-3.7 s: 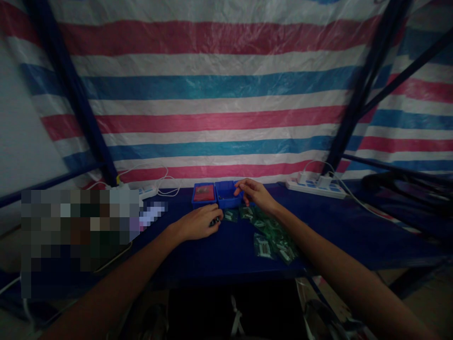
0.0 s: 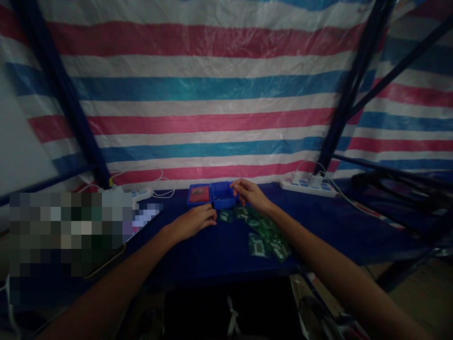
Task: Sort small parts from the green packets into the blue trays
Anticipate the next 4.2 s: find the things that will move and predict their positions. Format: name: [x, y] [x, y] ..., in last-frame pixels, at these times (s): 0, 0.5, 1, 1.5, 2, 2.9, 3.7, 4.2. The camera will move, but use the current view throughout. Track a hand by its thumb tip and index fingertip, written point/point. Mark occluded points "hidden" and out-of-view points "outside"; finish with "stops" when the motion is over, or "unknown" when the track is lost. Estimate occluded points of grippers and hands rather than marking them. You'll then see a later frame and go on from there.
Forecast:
right hand: [233, 186]/[232, 187] [234, 185]/[232, 185] [232, 190]/[232, 186] [230, 193]/[233, 188] [236, 183]/[231, 184] [238, 179]/[239, 191] [234, 188]/[234, 185] [233, 197]/[233, 195]

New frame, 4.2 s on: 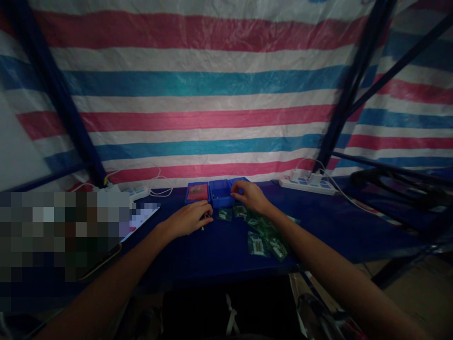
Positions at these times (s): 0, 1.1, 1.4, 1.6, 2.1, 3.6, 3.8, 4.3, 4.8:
small metal screw: hidden [212, 217] [220, 198] [228, 187] hidden hidden hidden hidden hidden
left hand: [212, 219]/[212, 217] [206, 216]/[207, 216] [209, 216]/[208, 216] [211, 215]/[209, 216] [217, 217]/[216, 215] [242, 238]/[256, 229] [241, 236]/[256, 230] [241, 235]/[248, 232] [220, 211]/[220, 211]
right hand: [232, 194]/[232, 193] [216, 220]/[209, 221] [224, 200]/[219, 201] [230, 190]/[228, 188] [241, 174]/[241, 186] [242, 174]/[242, 183] [241, 176]/[240, 184] stops

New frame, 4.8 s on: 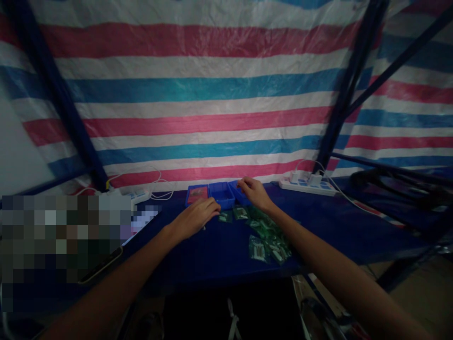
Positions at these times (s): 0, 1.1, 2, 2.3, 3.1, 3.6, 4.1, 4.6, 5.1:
left hand: [219, 213]/[220, 214] [207, 217]/[197, 217] [196, 226]/[195, 223] [203, 210]/[195, 216] [210, 218]/[216, 218] [209, 220]/[211, 221] [215, 220]/[215, 217] [211, 222]/[208, 222] [210, 223]/[208, 221]

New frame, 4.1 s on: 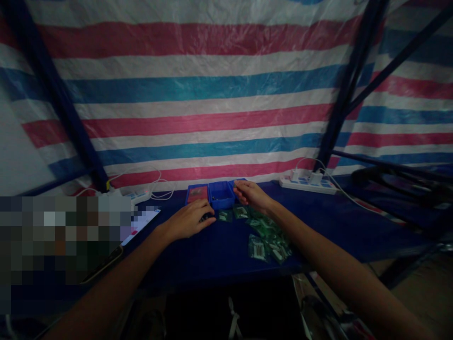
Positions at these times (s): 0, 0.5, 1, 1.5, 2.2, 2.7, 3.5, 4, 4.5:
left hand: [215, 220]/[215, 217] [211, 222]/[209, 222] [210, 223]/[208, 221] [209, 221]/[210, 215] [205, 226]/[203, 221] [210, 220]/[209, 218] [214, 216]/[213, 213] [214, 218]/[211, 215] [213, 219]/[210, 217]
right hand: [233, 181]/[237, 193] [233, 180]/[239, 193] [233, 181]/[239, 194] [232, 182]/[238, 194] [232, 183]/[238, 194] [232, 183]/[238, 195] [230, 186]/[232, 192] [229, 191]/[226, 188] [230, 187]/[227, 191]

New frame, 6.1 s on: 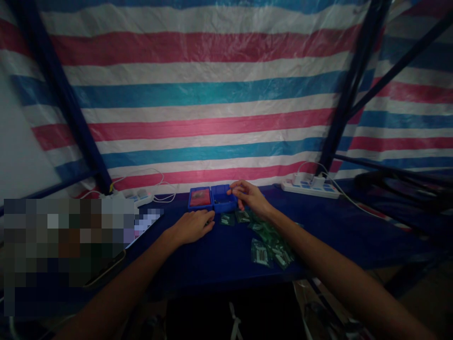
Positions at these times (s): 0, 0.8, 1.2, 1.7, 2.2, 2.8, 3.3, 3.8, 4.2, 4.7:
right hand: [232, 191]/[231, 188] [232, 192]/[235, 187] [231, 193]/[235, 189] [240, 182]/[236, 184] [240, 180]/[245, 193] [234, 190]/[232, 187] [232, 194]/[232, 190] [233, 191]/[233, 190] [233, 198]/[233, 198] [228, 201]/[229, 204]

